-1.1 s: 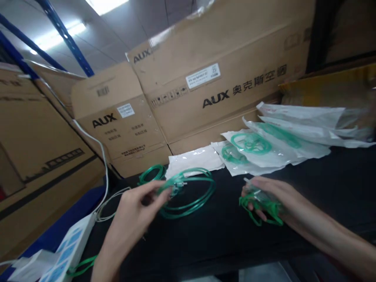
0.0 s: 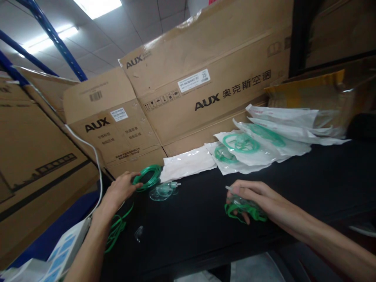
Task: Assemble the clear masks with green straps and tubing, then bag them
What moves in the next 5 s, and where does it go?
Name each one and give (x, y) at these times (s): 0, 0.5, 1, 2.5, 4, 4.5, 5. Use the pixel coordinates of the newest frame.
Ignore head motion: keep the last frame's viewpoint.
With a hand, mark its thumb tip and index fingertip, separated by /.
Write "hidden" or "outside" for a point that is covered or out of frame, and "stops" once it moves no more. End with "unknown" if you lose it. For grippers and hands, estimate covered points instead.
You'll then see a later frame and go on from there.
clear oxygen mask: (240, 201) (195, 187) (192, 187) (198, 184) (196, 191) (199, 186) (194, 184)
green elastic strap: (244, 211) (194, 197) (190, 201) (190, 206) (187, 202) (187, 198) (184, 194)
left hand: (142, 181)/(141, 174) (188, 198)/(188, 191) (189, 202)/(185, 196) (181, 201)/(181, 206) (186, 202)/(188, 201) (176, 195)/(176, 193) (181, 191)/(178, 192)
right hand: (230, 187)/(228, 201) (189, 177)/(183, 177) (185, 176)/(186, 189) (193, 195)/(195, 186) (188, 203)/(192, 192) (193, 194)/(193, 184) (192, 197)/(194, 179)

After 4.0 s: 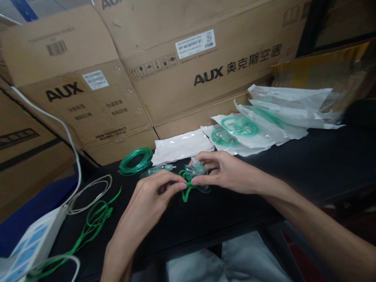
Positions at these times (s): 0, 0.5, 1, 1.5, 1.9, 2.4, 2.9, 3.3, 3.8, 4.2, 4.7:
clear oxygen mask: (198, 172) (202, 167) (198, 165) (193, 168) (192, 170) (194, 174) (198, 171) (199, 169) (198, 174) (202, 170) (205, 163)
green elastic strap: (187, 185) (187, 180) (184, 176) (186, 180) (180, 174) (184, 170) (185, 182) (188, 171) (188, 192) (188, 190) (185, 193)
left hand: (186, 185)/(187, 184) (173, 178)/(173, 176) (180, 173)/(176, 175) (183, 171)/(181, 176) (182, 173)/(181, 176) (181, 174)/(182, 181) (184, 175)/(183, 183) (187, 178)/(187, 189) (183, 172)/(184, 178) (186, 177)/(188, 186) (187, 179)/(188, 185)
right hand: (191, 185)/(192, 174) (197, 176)/(194, 165) (195, 178)/(196, 160) (194, 181)/(186, 162) (186, 172)/(184, 166) (189, 172)/(185, 170) (192, 169)/(188, 167) (195, 166)/(190, 165) (188, 174)/(187, 176) (194, 168)/(191, 169) (199, 162)/(197, 166)

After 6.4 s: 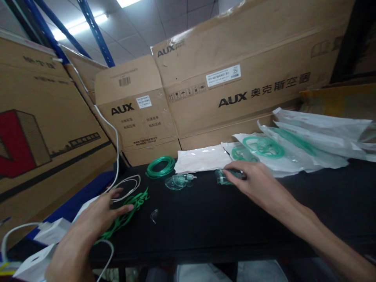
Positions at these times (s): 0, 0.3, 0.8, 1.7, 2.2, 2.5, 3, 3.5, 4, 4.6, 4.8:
clear oxygen mask: (228, 176) (214, 187) (207, 187) (212, 177) (210, 180) (211, 180) (212, 184) (216, 186) (216, 186) (218, 188) (219, 188)
small metal nose clip: (221, 177) (208, 188) (199, 187) (202, 179) (203, 184) (203, 185) (204, 183) (207, 185) (208, 176) stops
left hand: (135, 199)/(128, 189) (189, 185)/(186, 176) (197, 182)/(197, 182) (200, 176)/(203, 175) (201, 178)/(204, 181) (201, 178)/(204, 182) (204, 182)/(205, 178) (208, 184)/(207, 180) (212, 184)/(201, 172) (211, 183)/(209, 173) (212, 185)/(210, 175)
right hand: (226, 171)/(222, 172) (215, 181)/(211, 183) (209, 183)/(201, 173) (209, 183)/(205, 170) (209, 186)/(203, 172) (209, 186)/(203, 173) (210, 183)/(202, 177) (212, 184)/(201, 177) (212, 179)/(202, 171) (214, 181)/(201, 172) (216, 181)/(202, 175)

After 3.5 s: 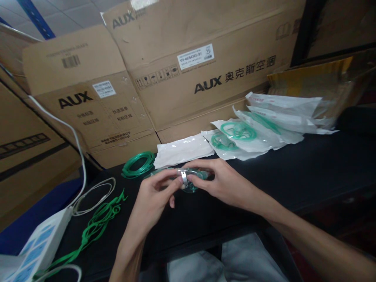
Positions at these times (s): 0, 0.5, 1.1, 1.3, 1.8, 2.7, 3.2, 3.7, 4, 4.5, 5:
clear oxygen mask: (193, 179) (193, 178) (195, 180) (196, 180) (195, 182) (197, 180) (198, 184) (201, 188) (198, 189) (196, 185) (168, 167)
small metal nose clip: (184, 179) (184, 169) (184, 171) (184, 172) (182, 174) (184, 181) (166, 179) (133, 219) (131, 220) hidden hidden
left hand: (184, 178)/(184, 174) (188, 177)/(176, 166) (187, 176)/(185, 166) (189, 178)/(186, 167) (184, 178)/(186, 170) (186, 187)/(187, 172) (168, 185)/(170, 171) (141, 224)/(140, 210) (134, 223)/(136, 206) (134, 213)/(139, 205) (154, 175)/(158, 169)
right hand: (188, 177)/(176, 171) (188, 172)/(177, 164) (190, 173)/(175, 166) (192, 173)/(177, 169) (188, 198)/(183, 179) (194, 187)/(191, 187) (199, 191)/(196, 184) (198, 197)/(195, 183) (196, 196)/(193, 183) (194, 193)/(190, 177) (172, 171)/(167, 161)

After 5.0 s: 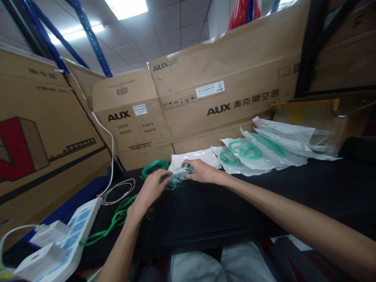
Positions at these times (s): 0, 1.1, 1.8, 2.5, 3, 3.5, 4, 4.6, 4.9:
clear oxygen mask: (182, 173) (180, 179) (179, 180) stops
white and clear packaging bag: (284, 131) (284, 131) (284, 131) (284, 131) (284, 131) (284, 131) (275, 127) (291, 116) (247, 111)
left hand: (171, 178)/(174, 174) (172, 179)/(174, 174) (172, 180)/(175, 176) (173, 180)/(176, 177) (172, 180)/(175, 177) (170, 178)/(173, 174) (202, 187)/(206, 184) (218, 196)/(223, 192) (213, 187)/(211, 173)
right hand: (185, 177)/(181, 168) (184, 184)/(180, 177) (185, 186)/(179, 178) (184, 186)/(177, 177) (184, 186)/(178, 176) (180, 185)/(178, 171) (259, 125)/(261, 126) (284, 96)/(290, 96) (241, 93)/(246, 91)

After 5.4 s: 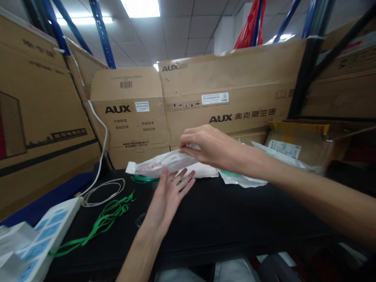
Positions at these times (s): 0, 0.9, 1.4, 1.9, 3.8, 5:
white and clear packaging bag: (164, 164) (175, 168) (178, 169) (187, 171) (192, 165) hidden
mask with green tubing and strap bundle: hidden (175, 166) (178, 167) (185, 171) hidden (210, 209)
left hand: (167, 164)/(182, 164) (167, 169)/(174, 158) (174, 172)/(177, 160) (182, 176)/(184, 166) (165, 167)/(164, 169) unknown
right hand: (183, 149)/(184, 154) (219, 164)/(220, 168) (208, 165)/(207, 170) (203, 167)/(204, 170) unknown

